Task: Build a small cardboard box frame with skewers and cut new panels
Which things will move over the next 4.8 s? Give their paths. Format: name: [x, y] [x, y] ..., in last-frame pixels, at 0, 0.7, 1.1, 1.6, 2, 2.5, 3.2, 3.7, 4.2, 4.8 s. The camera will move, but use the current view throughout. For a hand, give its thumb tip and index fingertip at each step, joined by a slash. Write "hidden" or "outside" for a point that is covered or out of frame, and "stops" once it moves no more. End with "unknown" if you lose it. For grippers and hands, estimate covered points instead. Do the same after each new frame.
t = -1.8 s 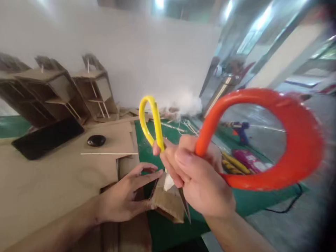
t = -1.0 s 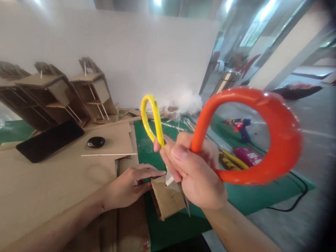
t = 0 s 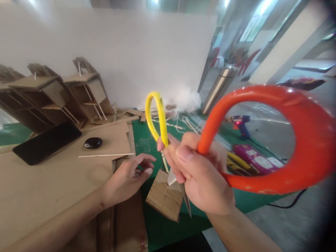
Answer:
red and yellow scissors: [203, 146] [193, 145] [199, 145] [193, 147] [187, 150] [180, 153] [180, 149] [176, 148] [212, 127] [194, 127]
small cardboard box: [166, 197] [165, 198] [160, 195] [162, 191] [161, 192] [159, 193] [160, 198] [160, 190] [161, 194] [162, 197]
right hand: [175, 146]/[197, 171] [167, 147]/[190, 169] [173, 146]/[198, 171] [166, 150]/[190, 171] [159, 152]/[186, 172] [152, 156]/[179, 173] [152, 149]/[177, 176] [151, 144]/[177, 173] [179, 124]/[208, 158] [167, 127]/[189, 156]

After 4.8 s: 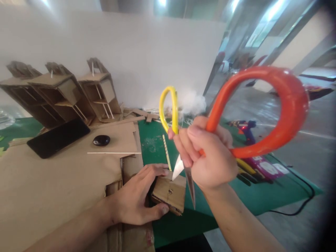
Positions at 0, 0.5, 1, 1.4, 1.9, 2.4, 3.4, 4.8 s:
red and yellow scissors: [211, 127] [204, 134] [202, 142] [203, 145] [202, 148] [199, 148] [197, 149] [191, 157]
left hand: [164, 209]/[169, 176] [165, 210]/[169, 177] [165, 209]/[171, 177] [166, 209]/[171, 181] [165, 209]/[171, 182] [164, 209]/[173, 181] [170, 221]/[168, 169] [166, 210]/[165, 167]
right hand: [185, 126]/[204, 155] [182, 134]/[201, 155] [183, 152]/[204, 162] [185, 157]/[208, 163] [183, 159]/[205, 166] [181, 160]/[201, 170] [172, 151]/[198, 169] [167, 159]/[196, 175]

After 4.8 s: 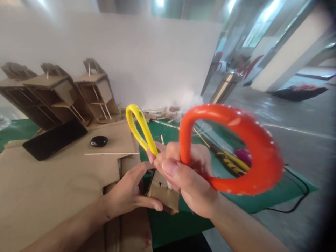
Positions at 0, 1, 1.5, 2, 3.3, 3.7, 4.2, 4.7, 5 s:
red and yellow scissors: [185, 157] [183, 150] [179, 155] [177, 152] [185, 155] [185, 158] [187, 154] [190, 152] [184, 149]
small cardboard box: [164, 193] [168, 195] [165, 194] hidden [170, 201] [169, 198] [167, 191] [163, 192] [165, 196]
left hand: [163, 210]/[162, 167] [164, 217]/[170, 171] [153, 209]/[160, 162] unknown
right hand: [161, 160]/[191, 175] [160, 160]/[186, 172] [158, 165]/[186, 175] [153, 155]/[180, 172] [162, 161]/[187, 174] [162, 166]/[186, 179] [166, 162]/[190, 175] [168, 160]/[189, 173] [164, 158]/[188, 170]

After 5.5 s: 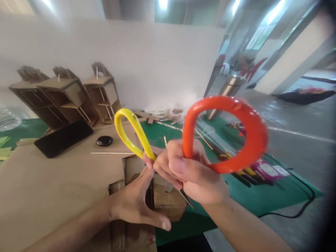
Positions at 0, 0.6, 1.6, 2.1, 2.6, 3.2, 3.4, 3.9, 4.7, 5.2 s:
red and yellow scissors: [188, 153] [201, 156] [194, 150] [194, 151] [194, 154] [188, 163] [189, 160] [183, 157] [194, 154] [195, 151]
small cardboard box: [170, 199] [174, 201] [174, 201] [174, 201] [174, 201] [172, 196] [170, 195] [170, 199] [177, 201] [179, 197]
black smartphone: [64, 139] [63, 140] [64, 150] stops
left hand: [168, 225]/[170, 169] [38, 141]/[37, 138] [64, 152]/[62, 140] [66, 152]/[61, 141] [50, 147]/[42, 135] [173, 206]/[170, 174] [172, 209]/[171, 181] [176, 230]/[173, 175] [160, 210]/[171, 176] [159, 193]/[171, 179]
right hand: [168, 161]/[192, 174] [182, 161]/[200, 176] [176, 157]/[194, 169] [174, 157]/[194, 171] [175, 160]/[193, 174] [168, 169]/[185, 184] [170, 167]/[187, 181] [165, 165]/[184, 177] [178, 162]/[197, 174] [177, 156]/[196, 169]

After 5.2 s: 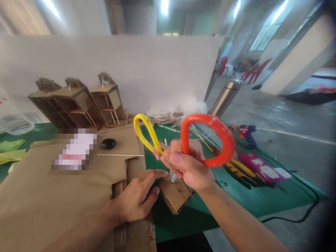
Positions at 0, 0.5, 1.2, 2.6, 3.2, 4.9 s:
red and yellow scissors: [185, 150] [176, 154] [201, 153] [188, 157] [183, 153] [288, 149]
small cardboard box: [175, 193] [172, 194] [175, 195] [172, 191] [171, 194] [171, 188]
left hand: [158, 191]/[170, 178] [175, 225]/[172, 177] [171, 223]/[174, 178] [164, 197]/[170, 172] [170, 204]/[165, 169] [153, 181]/[167, 169]
right hand: [169, 154]/[187, 166] [159, 156]/[178, 170] [182, 157]/[200, 173] [170, 161]/[188, 176] [166, 156]/[185, 171] [332, 129]/[323, 168]

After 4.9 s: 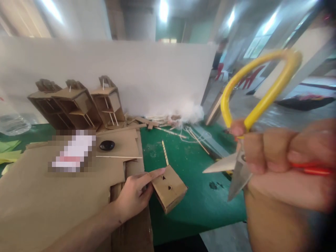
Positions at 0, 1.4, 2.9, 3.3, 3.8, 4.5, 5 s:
red and yellow scissors: [273, 150] [207, 149] [200, 142] [196, 143] [192, 164] [195, 162] [192, 158]
small cardboard box: [169, 188] [166, 198] [171, 204] [173, 209] [172, 208] [171, 202] [172, 202]
left hand: [151, 182]/[165, 170] [155, 179]/[156, 184] [159, 201]/[169, 176] [158, 195]/[165, 179] [162, 186]/[169, 186] [156, 179]/[163, 174] [168, 223]/[174, 184]
right hand: [305, 133]/[302, 167] [197, 145]/[206, 164] [180, 139]/[197, 160] [179, 145]/[193, 160] [175, 175]/[195, 179] [175, 163]/[195, 179] [171, 158]/[193, 176]

